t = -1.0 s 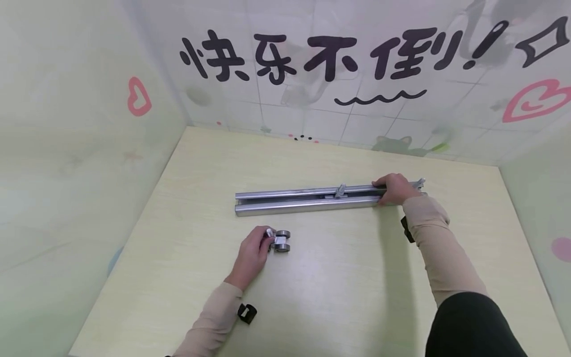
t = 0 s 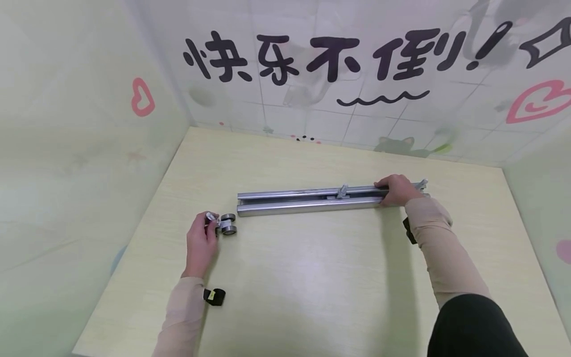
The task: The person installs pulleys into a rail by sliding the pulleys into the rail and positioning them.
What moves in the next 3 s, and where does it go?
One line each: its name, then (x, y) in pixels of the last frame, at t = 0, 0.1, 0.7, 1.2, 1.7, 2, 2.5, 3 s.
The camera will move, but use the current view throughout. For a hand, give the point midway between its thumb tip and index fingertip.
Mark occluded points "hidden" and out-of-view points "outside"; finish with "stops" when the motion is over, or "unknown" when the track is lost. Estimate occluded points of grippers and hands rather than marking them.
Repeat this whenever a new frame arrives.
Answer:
metal pulley with wheels: (223, 224) (222, 221) (224, 205) (231, 204) (234, 203) (235, 202) (242, 200) hidden
left hand: (208, 217) (206, 215) (210, 199) (218, 197) (223, 196) (224, 195) (231, 195) unknown

